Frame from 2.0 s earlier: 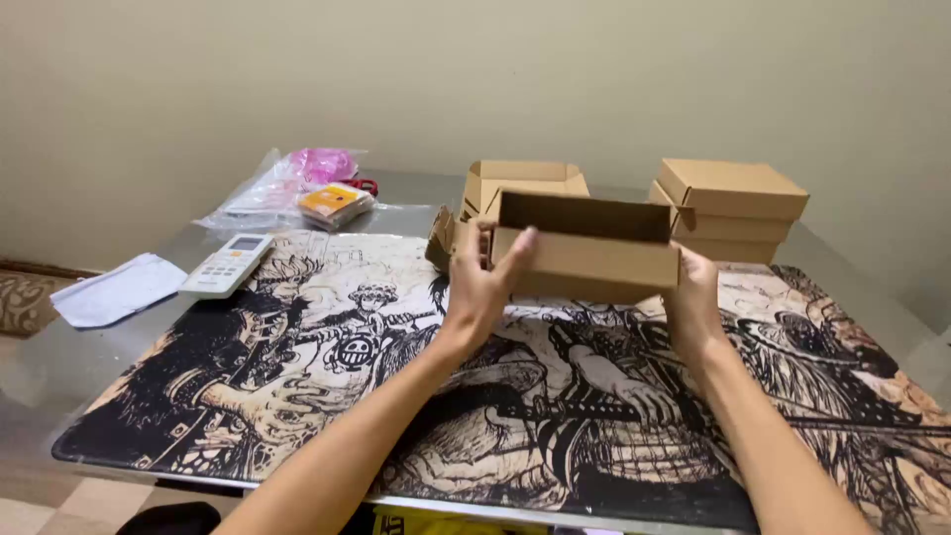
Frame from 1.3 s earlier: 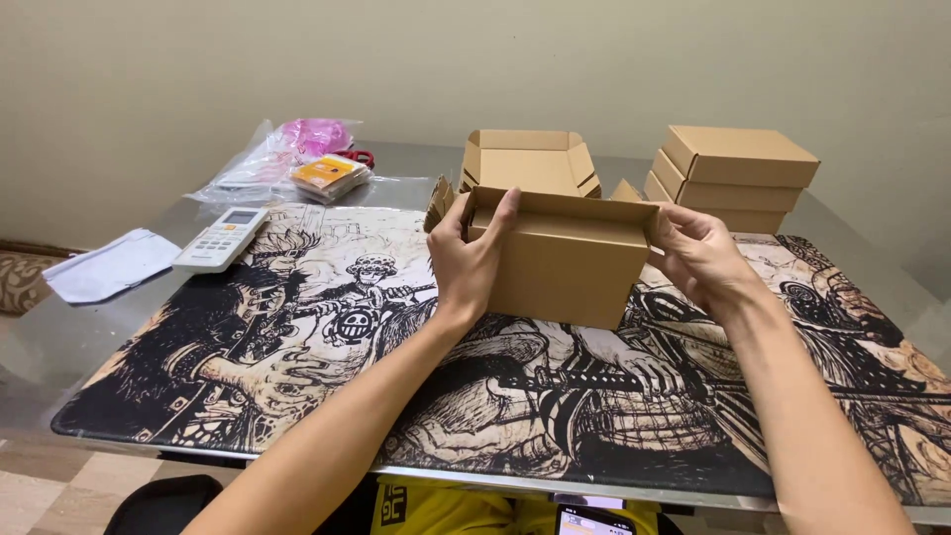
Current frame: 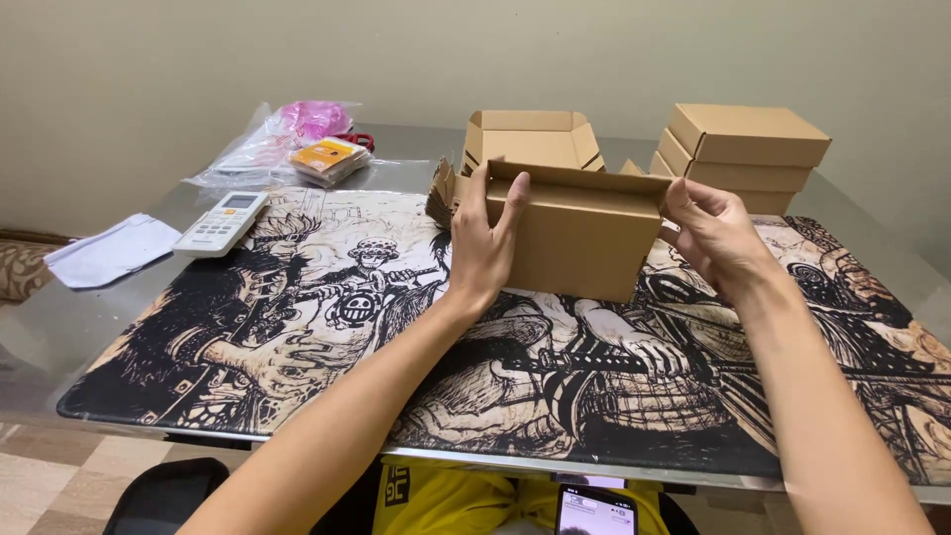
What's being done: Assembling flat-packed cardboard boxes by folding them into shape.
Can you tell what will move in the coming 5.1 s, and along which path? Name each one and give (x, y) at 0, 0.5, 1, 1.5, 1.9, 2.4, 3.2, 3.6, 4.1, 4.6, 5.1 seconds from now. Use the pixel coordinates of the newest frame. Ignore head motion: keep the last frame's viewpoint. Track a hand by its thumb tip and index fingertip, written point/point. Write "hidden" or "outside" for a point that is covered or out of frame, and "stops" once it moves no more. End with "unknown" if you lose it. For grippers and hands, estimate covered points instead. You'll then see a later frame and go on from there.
folded brown cardboard box: (572, 232) (568, 237) (571, 237) (673, 247) (746, 204) (824, 95) (764, 107) (759, 105) (765, 97) stops
left hand: (527, 175)/(505, 157) (485, 179)/(507, 168) (486, 183)/(490, 186) (628, 271)/(608, 246) (695, 253)/(745, 210) (596, 224)/(594, 172) (548, 236)/(546, 206) (545, 239)/(543, 207) (542, 234)/(540, 212) (524, 223)/(526, 217) (502, 202)/(457, 182)
right hand: (671, 179)/(653, 178) (648, 206)/(633, 187) (659, 223)/(635, 198) (769, 208)/(735, 203) (839, 209)/(861, 182) (850, 95)/(892, 122) (783, 93)/(856, 118) (738, 135)/(738, 96) (727, 109)/(738, 88) (637, 214)/(649, 195) (644, 217)/(657, 184)

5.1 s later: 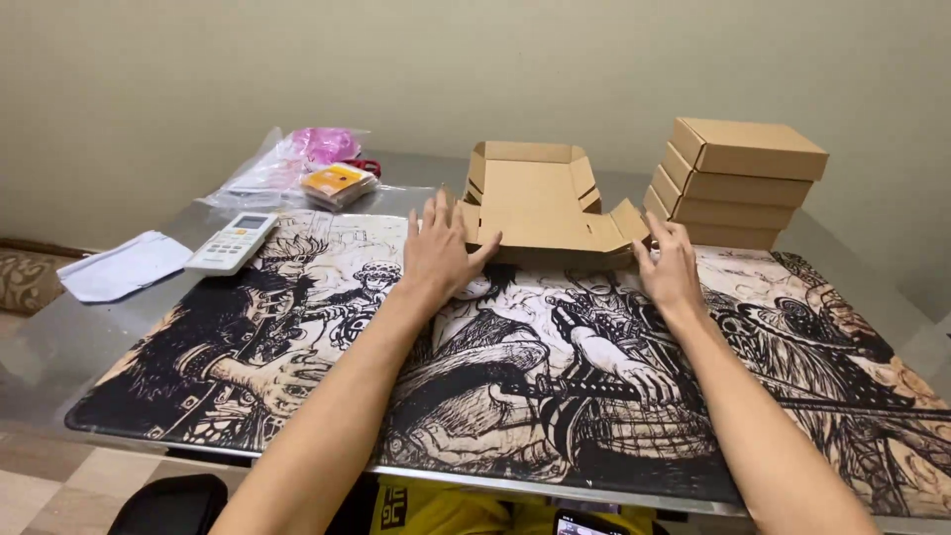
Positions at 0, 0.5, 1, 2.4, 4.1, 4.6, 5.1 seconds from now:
flat die-cut cardboard box blank: (532, 202) (532, 202) (532, 202) (529, 204) (532, 198) (546, 171) (548, 162)
left hand: (502, 231)/(460, 210) (504, 239)/(448, 202) (502, 234)/(445, 198) (452, 199)/(457, 214) unknown
right hand: (633, 248)/(645, 218) (630, 249)/(634, 222) (630, 239)/(634, 225) (634, 234)/(639, 222) (581, 248)/(577, 245) (587, 238)/(584, 230) (597, 234)/(591, 221)

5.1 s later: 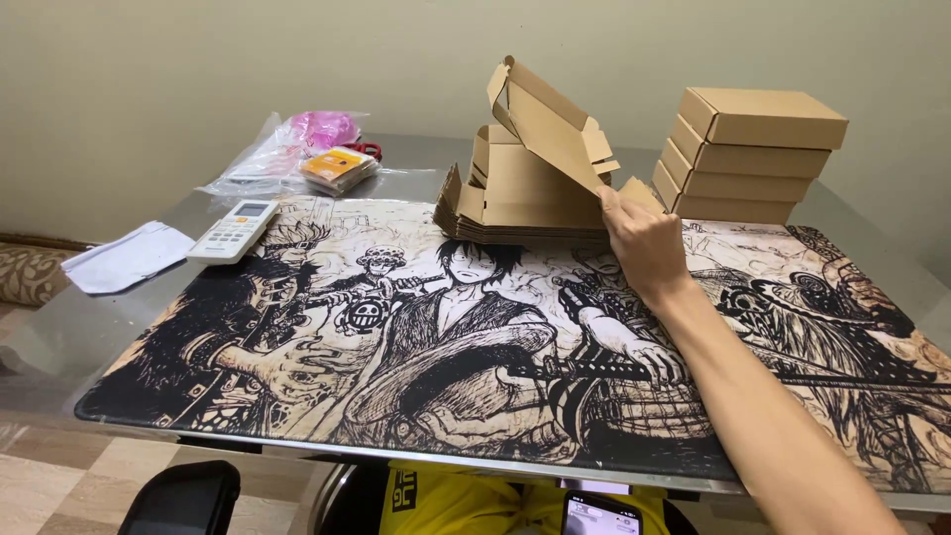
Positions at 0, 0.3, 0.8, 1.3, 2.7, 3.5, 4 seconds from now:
flat die-cut cardboard box blank: (553, 134) (561, 125) (540, 157) (554, 137) (500, 129) (486, 127) (533, 155)
left hand: outside (674, 385)/(676, 340) (557, 264)/(557, 241) (556, 254)/(561, 241) (474, 191)/(451, 174) (511, 214)/(485, 193) (519, 226)/(501, 199)
right hand: (606, 208)/(599, 195) (608, 203)/(602, 183) (590, 234)/(584, 211) (614, 201)/(598, 184) (586, 218)/(574, 201) (590, 207)/(587, 204) (647, 204)/(705, 167)

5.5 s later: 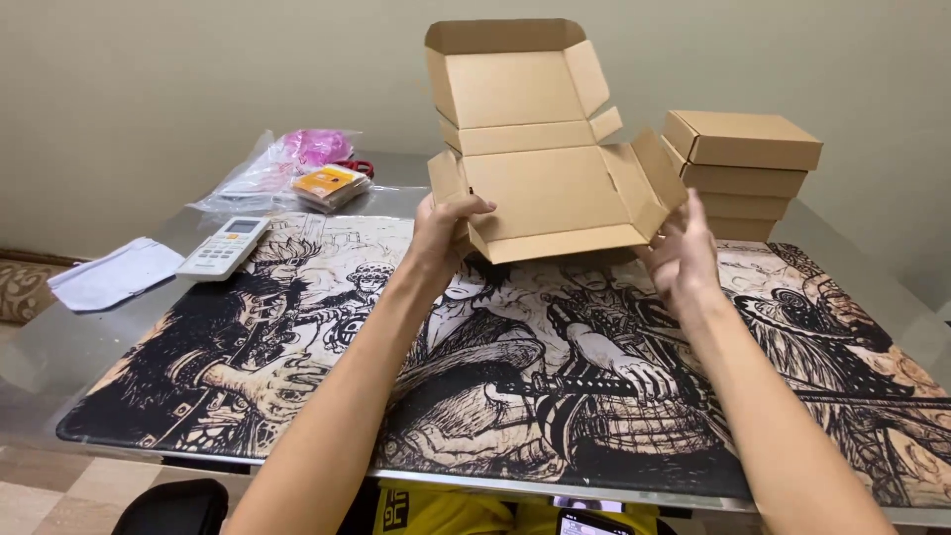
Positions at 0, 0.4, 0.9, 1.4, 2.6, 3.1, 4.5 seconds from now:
left hand: (494, 205)/(476, 187) (489, 182)/(481, 188) (477, 192)/(483, 183) (500, 199)/(475, 187) (453, 189)/(454, 168) (467, 228)/(455, 177) (499, 198)/(471, 168)
right hand: (695, 202)/(664, 208) (656, 189)/(639, 199) (622, 211)/(631, 203) (634, 201)/(634, 190) (604, 228)/(621, 167) (602, 235)/(623, 168) (645, 201)/(655, 188)

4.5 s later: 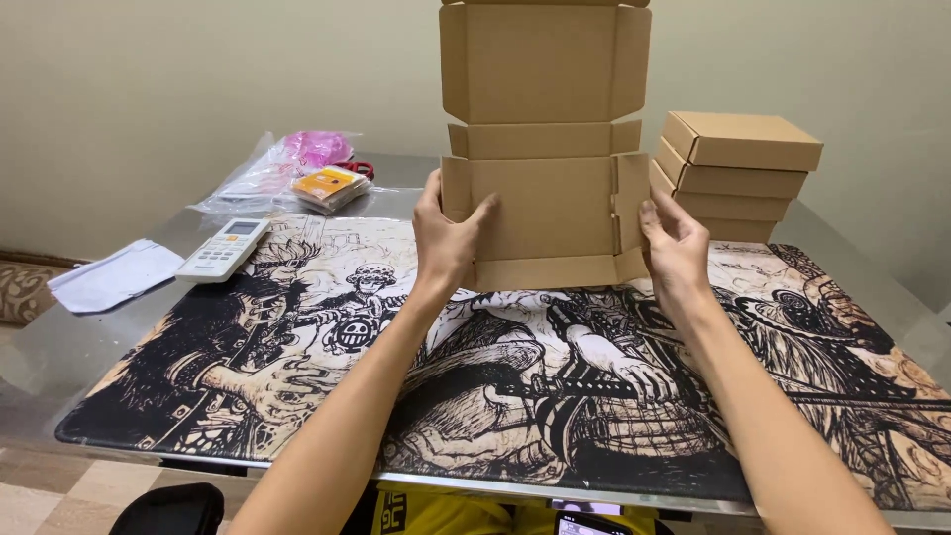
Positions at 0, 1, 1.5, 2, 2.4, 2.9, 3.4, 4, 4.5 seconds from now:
flat die-cut cardboard box blank: (541, 144) (556, 149) (533, 144) (531, 143) (555, 151) (563, 155) (572, 186) (564, 220) (556, 226)
left hand: (499, 199)/(470, 168) (496, 187)/(468, 152) (480, 190)/(468, 176) (491, 180)/(462, 174) (481, 178)/(468, 161) (497, 186)/(482, 164) (478, 185)/(489, 167) (479, 184)/(492, 200) (493, 194)/(456, 193)
right hand: (645, 202)/(655, 188) (620, 231)/(659, 167) (628, 210)/(636, 171) (600, 210)/(626, 164) (634, 202)/(638, 176) (618, 199)/(633, 176) (663, 193)/(658, 182) (642, 210)/(635, 207) (629, 221)/(635, 187)

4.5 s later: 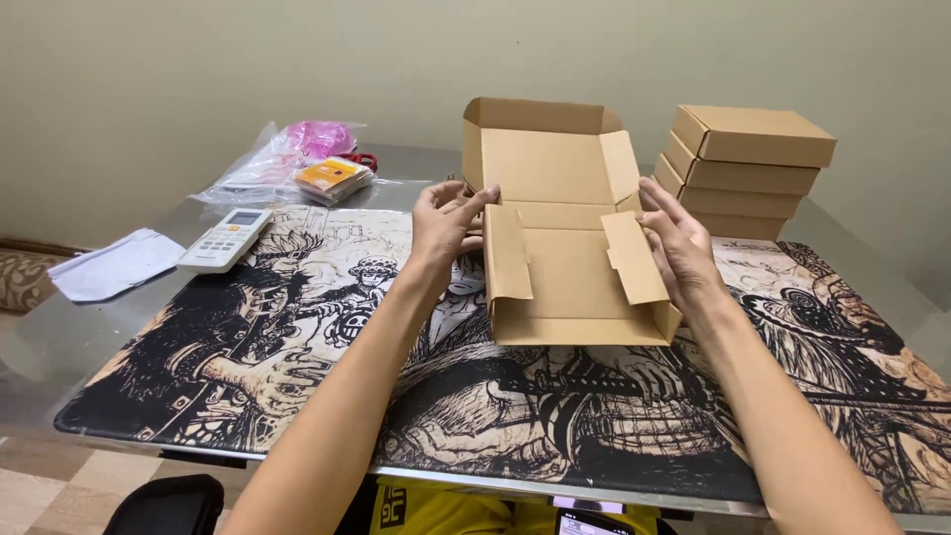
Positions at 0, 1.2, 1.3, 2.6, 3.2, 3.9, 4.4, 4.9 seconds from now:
flat die-cut cardboard box blank: (562, 221) (564, 271) (561, 272) (565, 294) (556, 304) (560, 306) (563, 326) (569, 323)
left hand: (499, 187)/(460, 186) (491, 194)/(481, 158) (486, 188)/(483, 160) (497, 191)/(497, 159) (485, 206)/(487, 175) (492, 214)/(491, 177) (493, 194)/(491, 183) (497, 198)/(500, 186)
right hand: (637, 217)/(644, 182) (634, 201)/(642, 176) (643, 197)/(650, 173) (639, 206)/(642, 172) (625, 223)/(645, 179) (642, 222)/(638, 190) (630, 210)/(638, 199) (645, 217)/(651, 195)

